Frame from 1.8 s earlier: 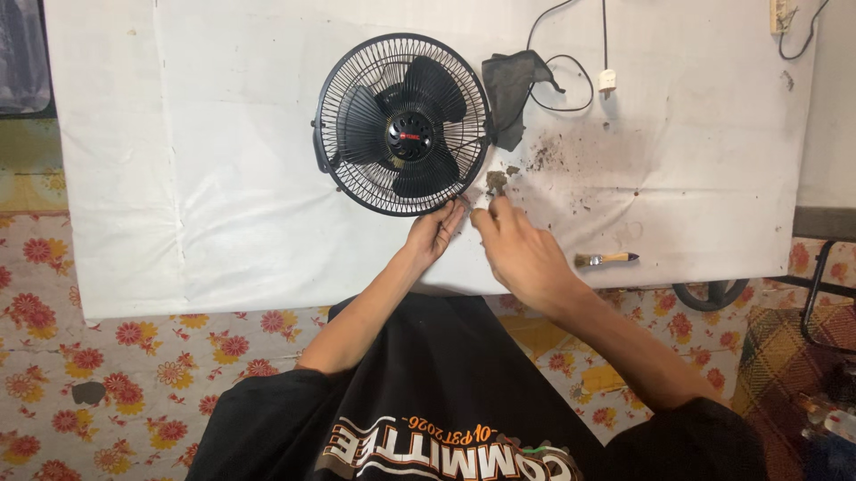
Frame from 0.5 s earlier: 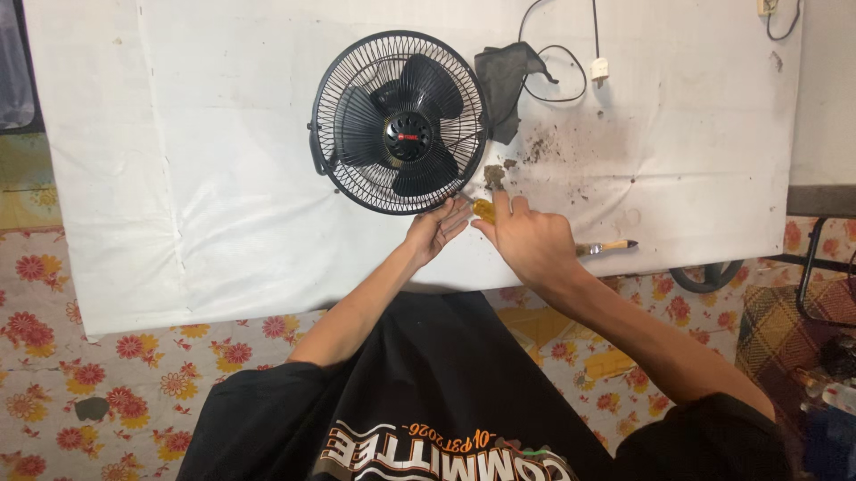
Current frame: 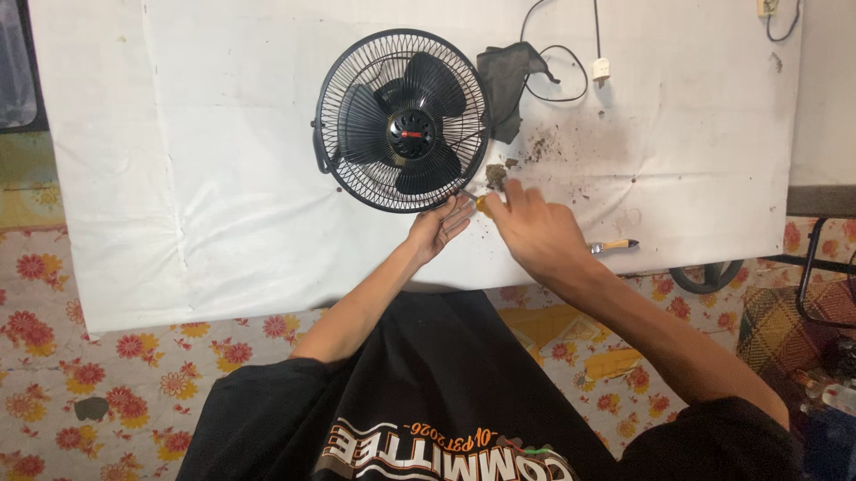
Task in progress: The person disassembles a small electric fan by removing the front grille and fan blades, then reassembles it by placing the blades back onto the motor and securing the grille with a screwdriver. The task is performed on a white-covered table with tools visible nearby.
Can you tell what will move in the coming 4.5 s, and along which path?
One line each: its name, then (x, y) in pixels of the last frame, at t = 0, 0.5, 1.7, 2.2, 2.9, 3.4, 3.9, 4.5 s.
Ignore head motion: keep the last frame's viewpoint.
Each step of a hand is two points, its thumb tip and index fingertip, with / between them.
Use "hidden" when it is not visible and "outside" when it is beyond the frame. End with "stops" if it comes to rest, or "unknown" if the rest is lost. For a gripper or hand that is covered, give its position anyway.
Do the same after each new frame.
right hand: (506, 219)/(507, 204) (484, 223)/(512, 201) (479, 222)/(504, 202) (485, 216)/(515, 208) (498, 233)/(502, 206) (499, 230)/(502, 203) (512, 234)/(496, 203) (502, 240)/(496, 208)

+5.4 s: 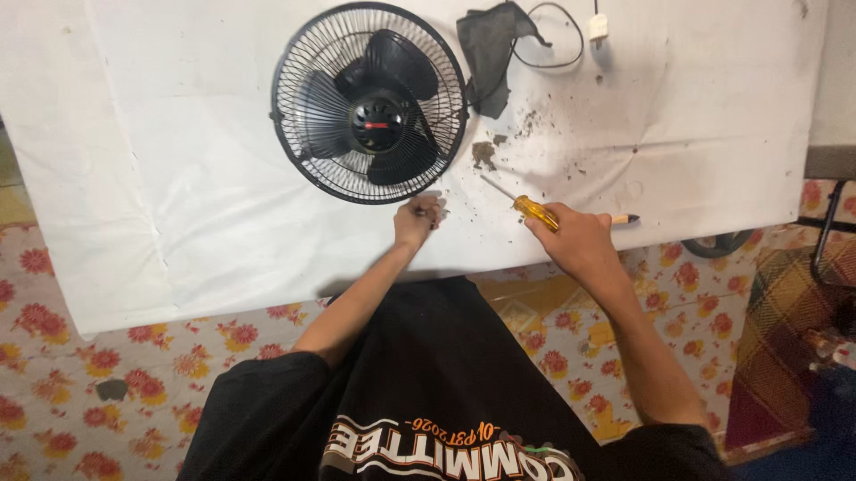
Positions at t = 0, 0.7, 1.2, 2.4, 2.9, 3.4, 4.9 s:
yellow-handled screwdriver: (524, 204) (527, 190) (554, 177) (410, 133) (422, 126) (412, 118) outside
small metal screw: hidden hidden hidden (380, 168) (385, 149) (376, 138) hidden
left hand: (433, 212)/(438, 200) (477, 148)/(475, 142) (493, 147)/(489, 137) (375, 173)/(364, 134) (372, 155)/(367, 126) (366, 143)/(359, 113) (296, 61)/(302, 54)
right hand: (528, 221)/(543, 209) (534, 208)/(529, 202) (563, 197)/(554, 191) (391, 164)/(389, 164) (394, 151)/(391, 154) (386, 139)/(384, 143) (278, 27)/(298, 13)

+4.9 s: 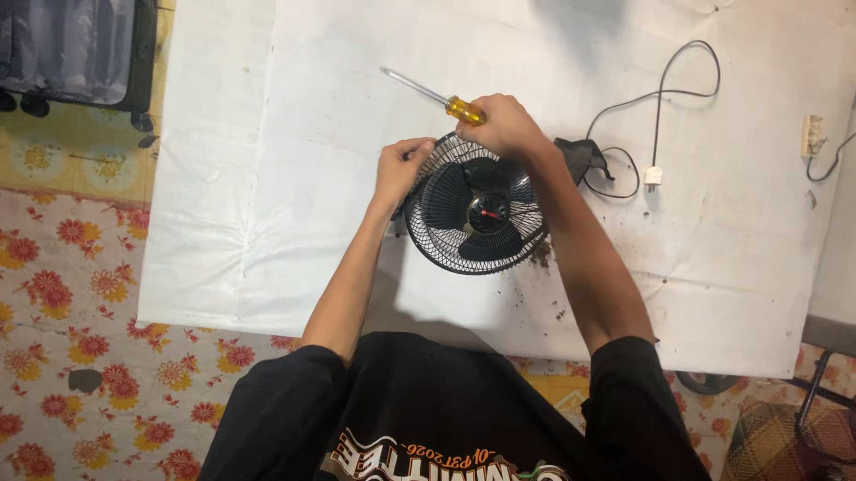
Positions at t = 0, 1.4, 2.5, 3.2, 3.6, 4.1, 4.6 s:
yellow-handled screwdriver: (451, 104) (432, 106) (444, 89) (508, 163) (497, 160) (478, 154) (484, 144)
left hand: (430, 146)/(433, 141) (433, 141)/(439, 133) (439, 138)/(443, 131) (451, 138)/(456, 134) stops
right hand: (453, 131)/(465, 124) (454, 135)/(458, 114) (448, 112)/(462, 98) (522, 186)/(519, 158) (509, 185)/(502, 153) (495, 153)/(483, 152) (507, 148)/(499, 135)

